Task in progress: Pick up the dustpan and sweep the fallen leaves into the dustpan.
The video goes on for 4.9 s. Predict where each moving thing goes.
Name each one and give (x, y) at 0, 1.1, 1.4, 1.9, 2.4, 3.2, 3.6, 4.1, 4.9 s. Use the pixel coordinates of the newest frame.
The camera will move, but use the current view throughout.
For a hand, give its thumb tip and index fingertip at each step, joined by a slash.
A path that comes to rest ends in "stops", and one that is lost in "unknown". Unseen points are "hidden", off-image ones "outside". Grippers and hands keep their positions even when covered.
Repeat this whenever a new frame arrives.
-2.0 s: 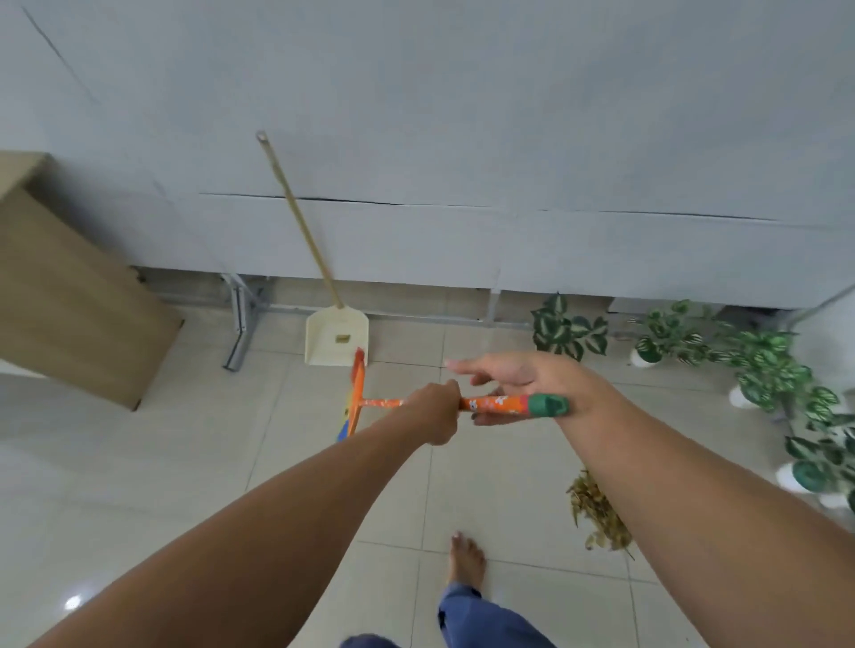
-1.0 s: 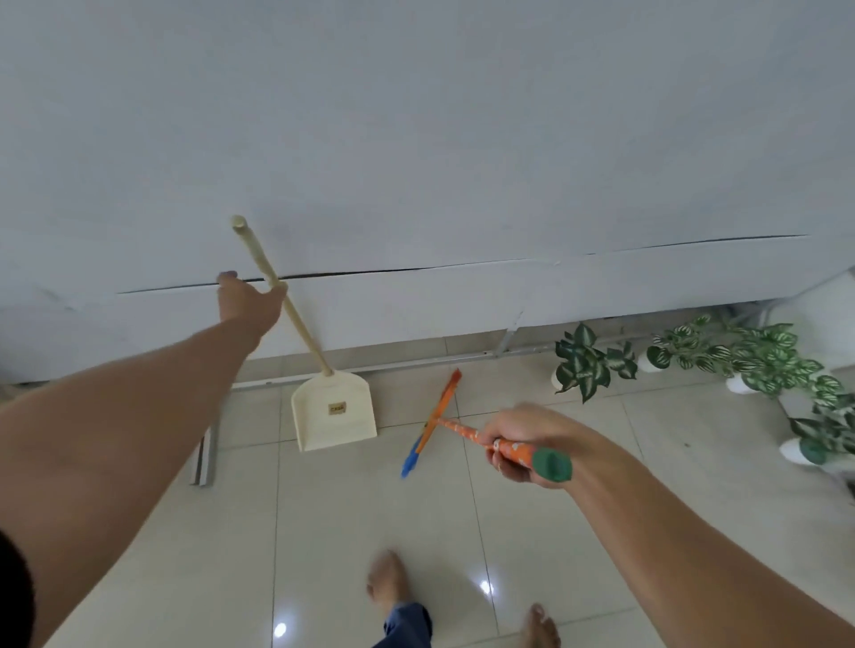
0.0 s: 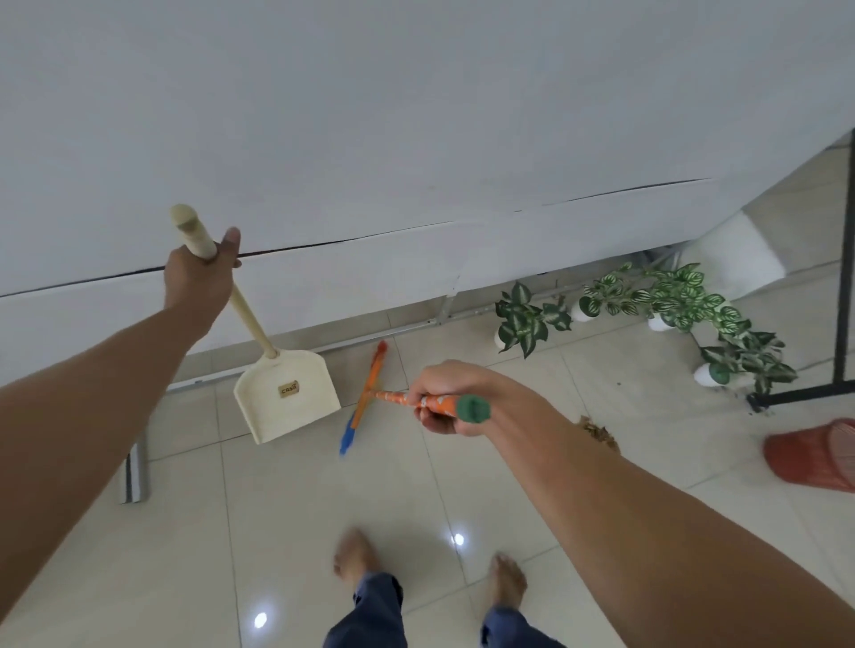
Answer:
orange broom with green cap: (401, 398) outside outside outside outside outside outside outside outside
cream long-handled dustpan: (282, 377) (539, 501) (571, 507) (555, 524) (566, 500) (549, 518) (543, 518) (537, 517) (535, 518)
pile of dry fallen leaves: (597, 434) (597, 434) (597, 434) (597, 434) (597, 434) outside outside outside outside
left hand: (233, 229)/(239, 261) (803, 604)/(783, 607) outside (792, 559)/(781, 562) (805, 534)/(793, 538) (763, 553)/(747, 552) (755, 551)/(735, 546) (730, 544)/(710, 539) (719, 559)/(704, 555)
right hand: (414, 406)/(413, 404) outside outside outside outside outside outside outside outside

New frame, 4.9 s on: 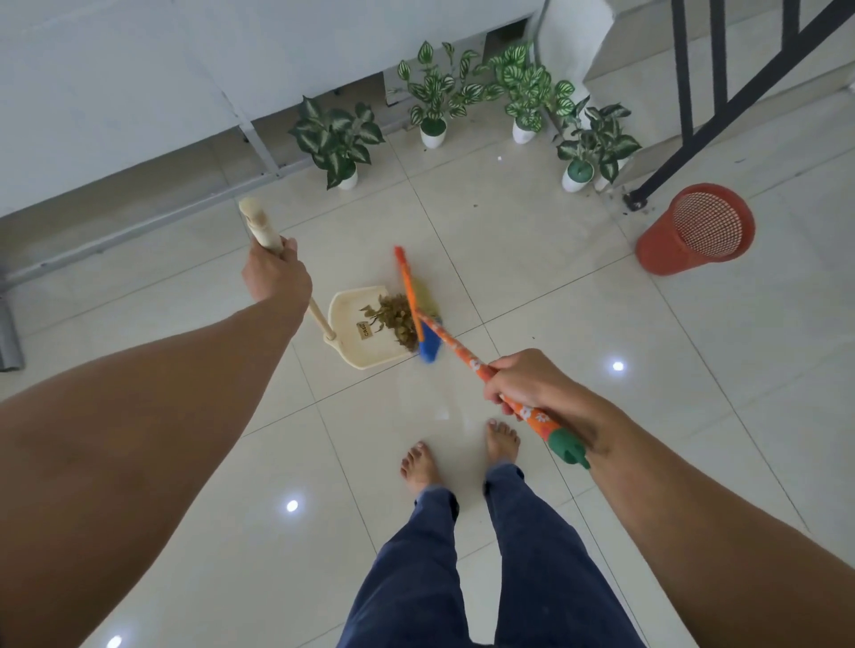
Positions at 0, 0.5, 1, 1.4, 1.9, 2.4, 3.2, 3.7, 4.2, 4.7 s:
orange broom with green cap: (468, 357) (464, 334) (445, 341) (427, 349) (434, 344) (448, 334) (542, 309) (636, 353) (756, 439) outside
cream long-handled dustpan: (355, 330) (349, 331) (346, 334) (341, 332) (340, 337) (353, 342) (392, 326) (461, 355) (569, 449) (734, 479)
pile of dry fallen leaves: (393, 319) (356, 332) (353, 333) (345, 334) (349, 336) (360, 341) (397, 324) (455, 350) (544, 430) (670, 434)
left hand: (282, 240)/(280, 244) (271, 251)/(270, 255) (268, 254)/(267, 257) (262, 257)/(262, 261) (252, 258)/(254, 266) (271, 271)/(271, 280) (311, 218)/(309, 227) (436, 268)/(439, 259) (532, 333)/(539, 339) (756, 367)/(721, 367)
right hand: (498, 403)/(488, 397) (520, 392)/(497, 368) (506, 401)/(481, 359) (488, 399)/(463, 367) (472, 385)/(462, 379) (481, 383)/(465, 367) (576, 358)/(569, 357) (668, 419)/(653, 414) (793, 516)/(766, 502) outside

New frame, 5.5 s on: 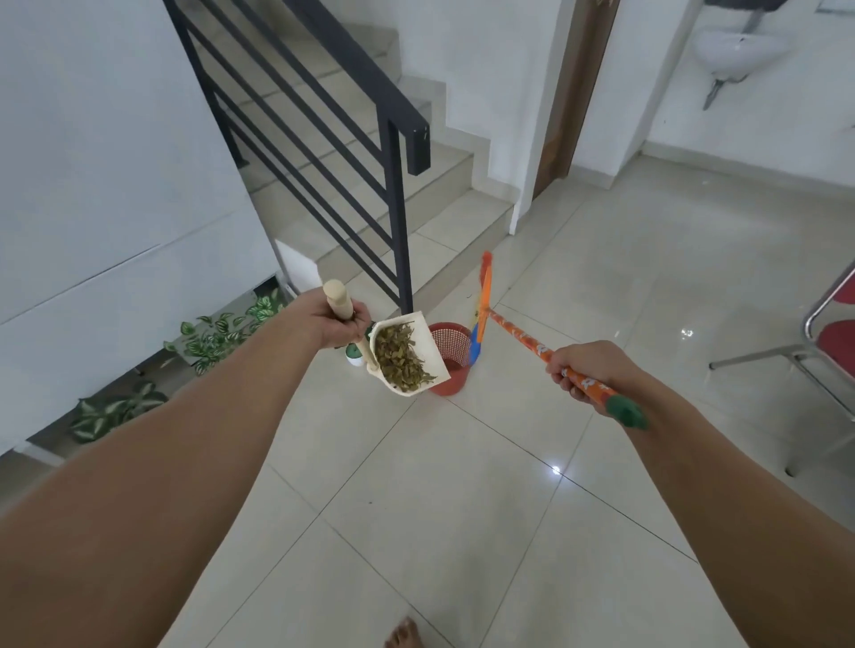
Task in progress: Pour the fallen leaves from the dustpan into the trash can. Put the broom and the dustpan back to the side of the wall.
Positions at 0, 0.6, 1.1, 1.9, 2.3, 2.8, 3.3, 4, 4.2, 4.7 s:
orange broom with green cap: (524, 339) (583, 300) (606, 291) (622, 294) (621, 304) (590, 308) (427, 419) (20, 628) outside outside
cream long-handled dustpan: (395, 355) (480, 292) (508, 290) (524, 275) (519, 291) (496, 309) (340, 462) outside outside outside
pile of dry fallen leaves: (399, 357) (420, 326) (431, 338) (452, 364) (452, 364) (452, 364) (452, 364) hidden hidden hidden
left hand: (352, 313)/(349, 310) (466, 318)/(460, 308) (512, 329)/(499, 321) (523, 325)/(525, 320) (522, 351)/(517, 347) (481, 349)/(484, 350) (290, 496)/(287, 491) outside outside outside
right hand: (552, 374)/(549, 374) (618, 331)/(617, 332) (643, 320)/(640, 319) (652, 320)/(654, 319) (652, 332)/(655, 331) (620, 332)/(619, 333) (449, 434)/(448, 432) (51, 617)/(40, 622) outside outside

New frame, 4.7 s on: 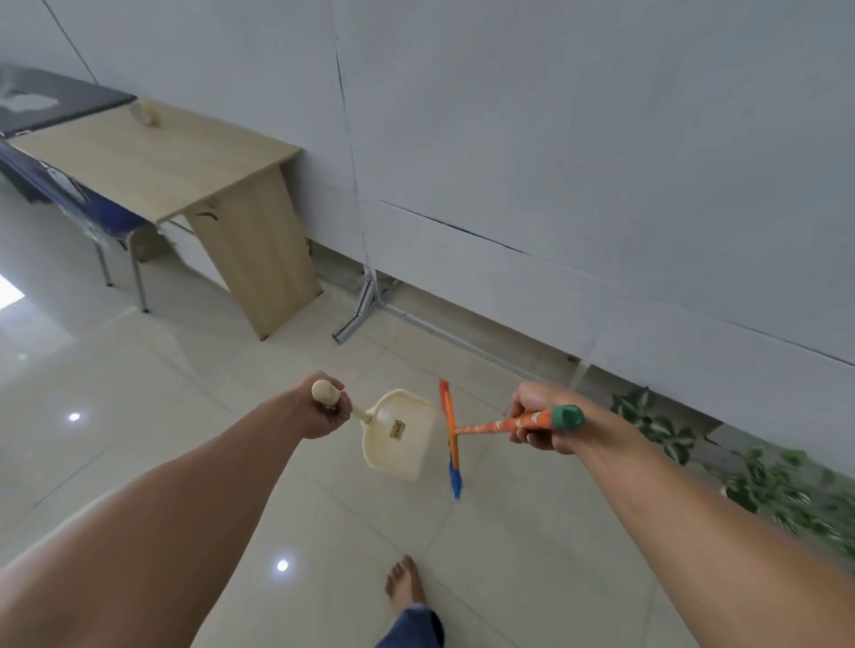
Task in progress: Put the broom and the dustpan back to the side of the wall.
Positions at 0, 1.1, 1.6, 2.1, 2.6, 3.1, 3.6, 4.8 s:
orange broom with green cap: (489, 428) (444, 226) (437, 212) (423, 198) (403, 194) (393, 200) (397, 185) (419, 202)
cream long-handled dustpan: (391, 429) (378, 256) (379, 247) (379, 239) (384, 229) (385, 235) (389, 226) (392, 227)
left hand: (346, 393)/(342, 398) (358, 223)/(360, 228) unknown
right hand: (520, 417)/(510, 429) (449, 209)/(444, 211) (443, 197)/(440, 201) (437, 183)/(435, 186) (412, 188)/(408, 188) (403, 195)/(398, 194) (405, 170)/(409, 167) (431, 179)/(445, 176)

